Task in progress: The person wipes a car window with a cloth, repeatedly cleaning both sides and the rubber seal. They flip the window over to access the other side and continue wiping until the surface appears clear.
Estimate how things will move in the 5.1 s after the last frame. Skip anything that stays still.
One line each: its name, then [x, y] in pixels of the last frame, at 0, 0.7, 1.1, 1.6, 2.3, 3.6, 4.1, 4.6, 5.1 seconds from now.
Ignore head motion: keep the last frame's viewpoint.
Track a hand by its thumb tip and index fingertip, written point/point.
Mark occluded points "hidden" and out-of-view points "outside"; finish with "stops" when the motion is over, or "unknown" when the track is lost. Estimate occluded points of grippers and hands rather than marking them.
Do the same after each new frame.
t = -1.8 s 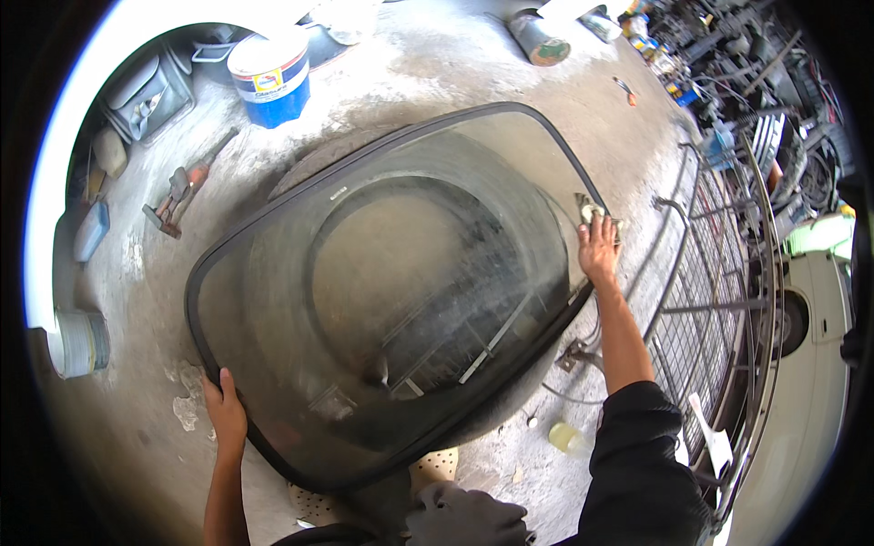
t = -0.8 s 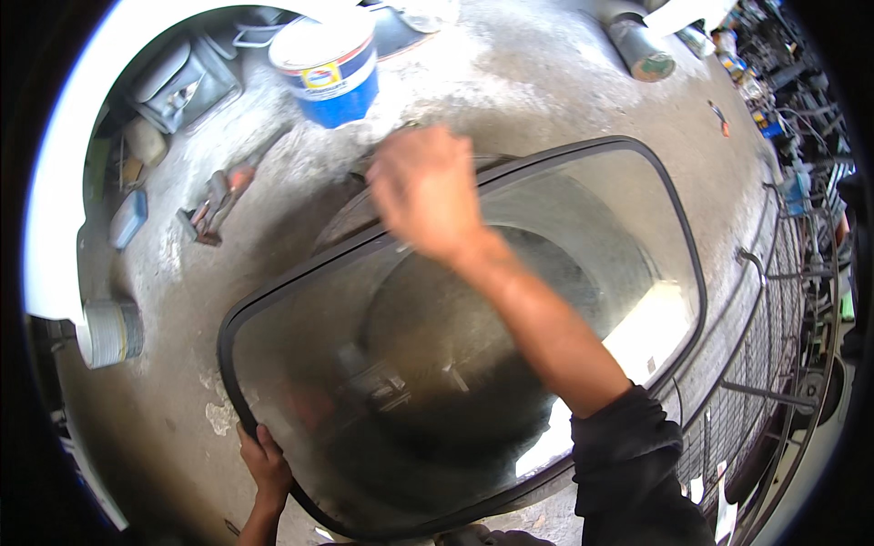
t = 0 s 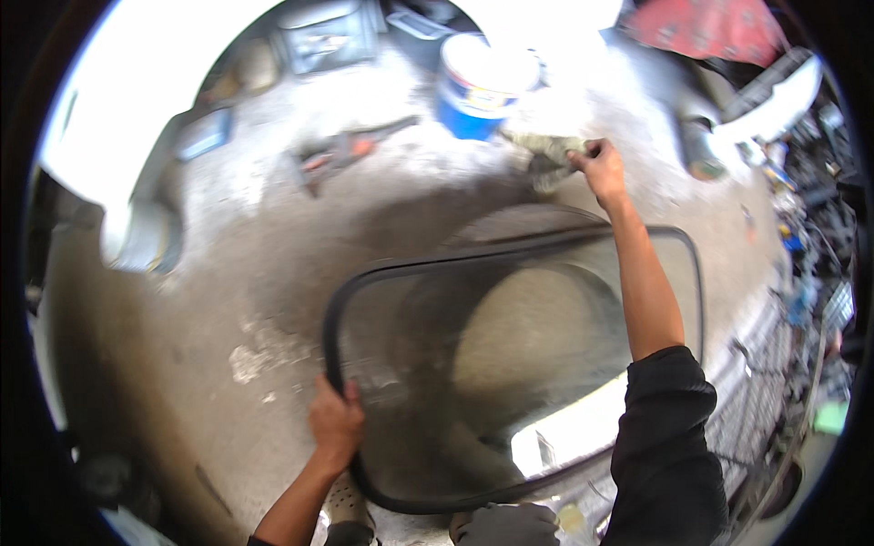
car window glass with black rubber seal: [512, 371] [515, 357] [552, 384] [574, 434] [525, 451] [529, 415] stops
dirty yellowish cloth: [549, 156] [692, 324] [718, 371] [726, 378] [688, 429] [685, 312] [648, 304] stops
left hand: [349, 380]/[325, 376] [342, 356]/[342, 366] [309, 406]/[305, 413] [197, 387]/[227, 358] [249, 404]/[281, 367] [498, 306]/[515, 259] [553, 303]/[534, 287] [557, 313]/[549, 286] [554, 318]/[561, 302]
right hand: [574, 155]/[585, 153] [714, 328]/[701, 340] [742, 384]/[726, 384] [737, 387]/[735, 373] [690, 435]/[685, 414] [675, 326]/[673, 324] [633, 325]/[632, 325] stops

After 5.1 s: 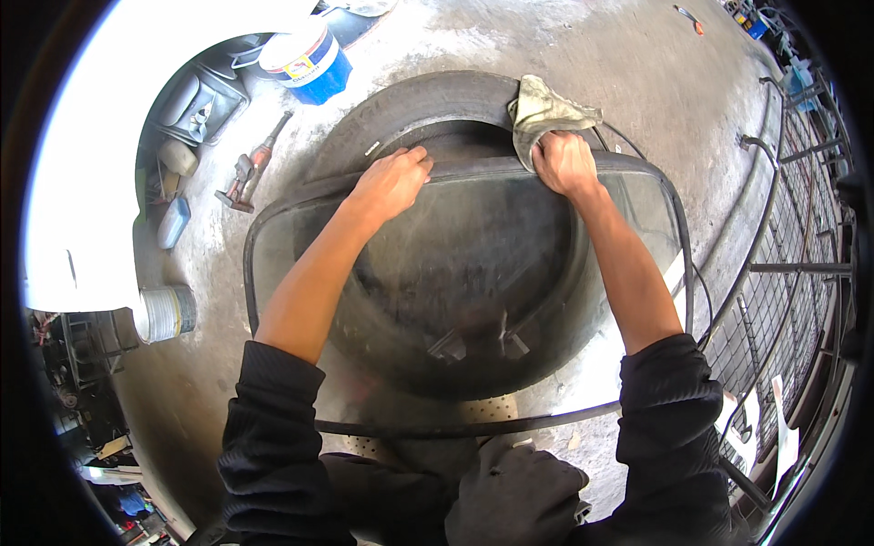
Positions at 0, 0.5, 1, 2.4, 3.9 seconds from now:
car window glass with black rubber seal: [467, 293] [463, 292] [459, 293] [414, 323] [471, 339]
dirty yellowish cloth: [546, 113] [546, 114] [551, 115] [434, 162] [448, 197]
left hand: [425, 178]/[427, 162] [395, 166]/[403, 153] [287, 187]/[284, 186] [290, 231]/[288, 237] [401, 242]/[373, 218]
right hand: [533, 145]/[544, 150] [540, 146]/[553, 148] [541, 145]/[554, 153] [418, 178]/[435, 177] [461, 195]/[480, 201]

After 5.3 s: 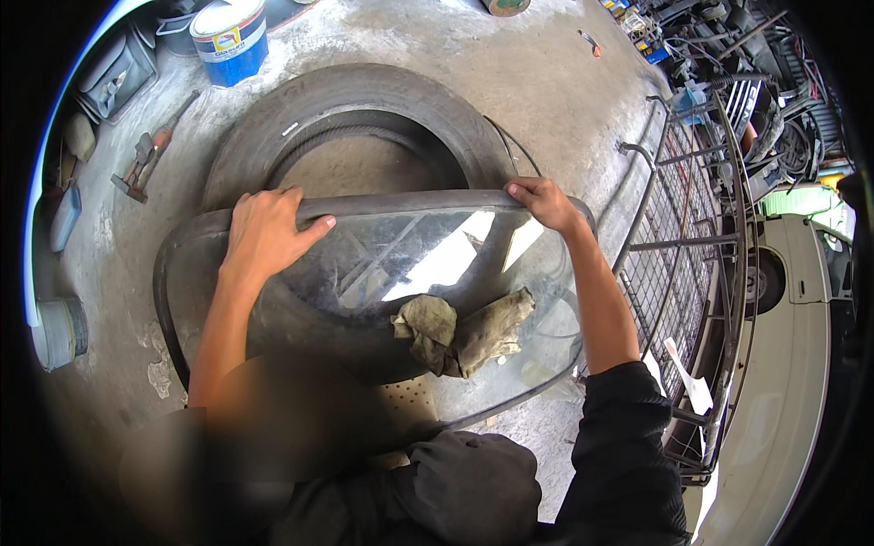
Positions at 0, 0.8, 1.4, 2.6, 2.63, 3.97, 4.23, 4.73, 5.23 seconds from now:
car window glass with black rubber seal: [371, 311] [372, 309] [378, 316] [373, 299] [374, 297] [380, 291] [374, 294] [371, 301] [387, 294]
dirty yellowish cloth: [460, 332] [460, 332] [460, 332] [473, 215] [485, 199] [480, 142] [422, 167] [533, 137] [519, 147]
left hand: [325, 221]/[291, 211] [326, 219]/[291, 208] [326, 226]/[294, 199] [322, 208]/[304, 166] [311, 202]/[292, 168] [274, 210]/[259, 202] [275, 208]/[261, 197] stops
right hand: [508, 185]/[508, 193] [552, 189]/[549, 196] [591, 280]/[583, 299] [478, 241]/[487, 217] [486, 217]/[495, 194] [458, 141]/[462, 138] [336, 181]/[339, 167] [546, 150]/[541, 142] [479, 154]/[486, 130]

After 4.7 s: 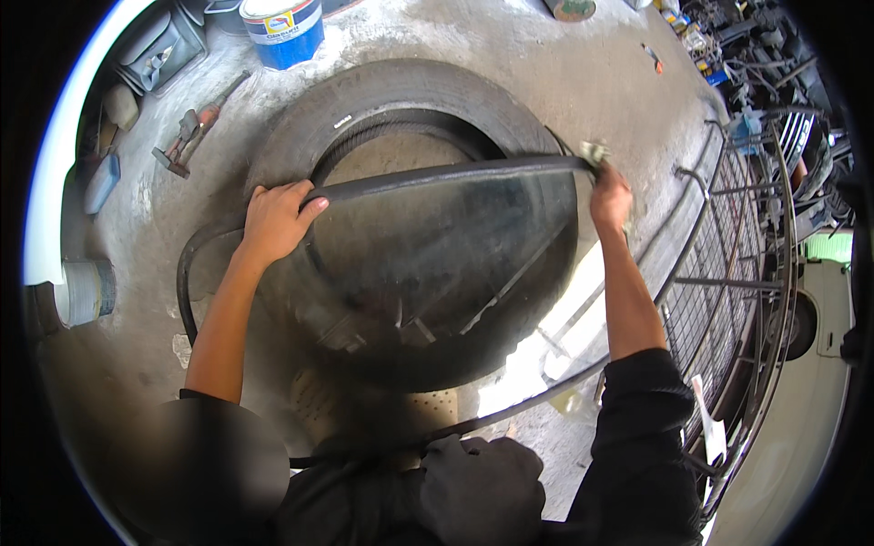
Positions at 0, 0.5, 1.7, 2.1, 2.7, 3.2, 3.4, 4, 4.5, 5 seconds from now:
car window glass with black rubber seal: [410, 307] [416, 303] [414, 296] [431, 303] [423, 310] [425, 308] [422, 308] [418, 304] [411, 296] [400, 294]
dirty yellowish cloth: [594, 156] [579, 165] [599, 228] [615, 334] [588, 377] [588, 378] [521, 409] [546, 435] [598, 261] [363, 253]
left hand: [322, 201]/[307, 191] [316, 201]/[304, 186] [318, 199]/[304, 189] [302, 194]/[292, 180] [310, 191]/[292, 177] [317, 185]/[297, 172] [317, 186]/[297, 172] [314, 189]/[299, 167] [168, 310]/[170, 305] [182, 331]/[198, 323]
right hand: [605, 171]/[602, 162] [538, 167]/[547, 142] [619, 214]/[612, 226] [632, 310]/[623, 320] [618, 362]/[600, 375] [621, 361]/[601, 365] [569, 397]/[544, 397] [563, 399]/[557, 411] [575, 295]/[605, 263] [410, 315]/[399, 270]

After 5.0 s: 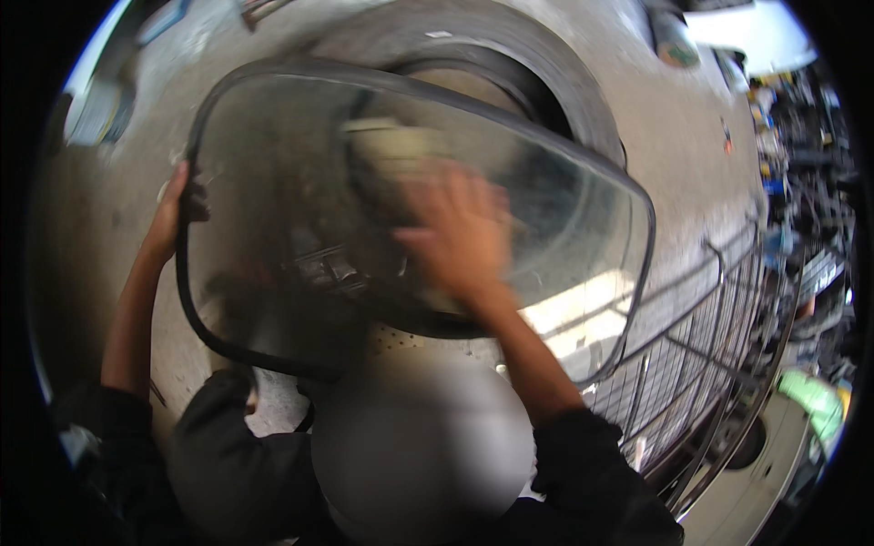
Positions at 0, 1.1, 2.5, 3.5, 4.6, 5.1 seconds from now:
car window glass with black rubber seal: [410, 229] [441, 206] [416, 225] [411, 236] stops
dirty yellowish cloth: [407, 157] [529, 296] [585, 312] [332, 177] [323, 305] [418, 231]
left hand: [178, 169]/[197, 172] [211, 118]/[240, 139] [210, 120]/[219, 134] [288, 435]/[294, 427] [429, 515]/[429, 504] [415, 520]/[412, 512]
right hand: [421, 243]/[431, 193] [481, 299]/[518, 283] [592, 303]/[610, 284] [320, 259]/[337, 206] [344, 347]/[346, 302] [418, 245]/[450, 207]

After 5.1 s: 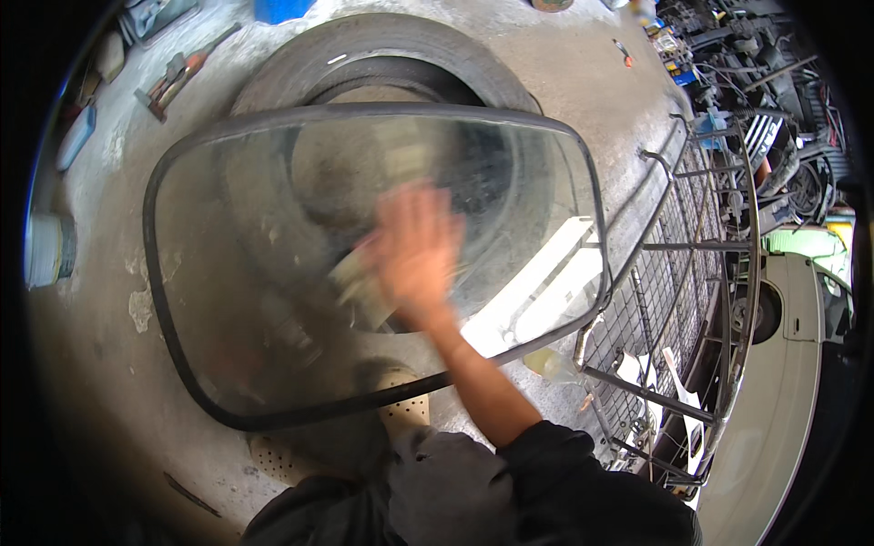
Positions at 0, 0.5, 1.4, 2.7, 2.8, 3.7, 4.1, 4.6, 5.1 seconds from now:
car window glass with black rubber seal: [376, 257] [376, 257] [374, 236] [379, 252] [378, 249] [377, 243] [380, 236] [363, 241] [373, 221]
dirty yellowish cloth: [382, 239] [575, 179] [316, 163] [540, 278] [579, 271] [601, 216] [597, 211] [613, 161] [304, 220]
left hand: [506, 493]/[499, 487] [499, 507]/[490, 503] [171, 243]/[160, 246] [151, 270]/[148, 259] [156, 275]/[151, 268] [164, 292]/[159, 278] [172, 280]/[163, 279] [163, 295]/[166, 294] [208, 361]/[214, 358]
right hand: [387, 252]/[402, 206] [565, 176]/[588, 166] [306, 166]/[339, 116] [535, 290]/[551, 257] [573, 261]/[595, 250] [602, 222]/[608, 211] [610, 204]/[603, 205] [616, 112]/[605, 128] [298, 233]/[323, 169]

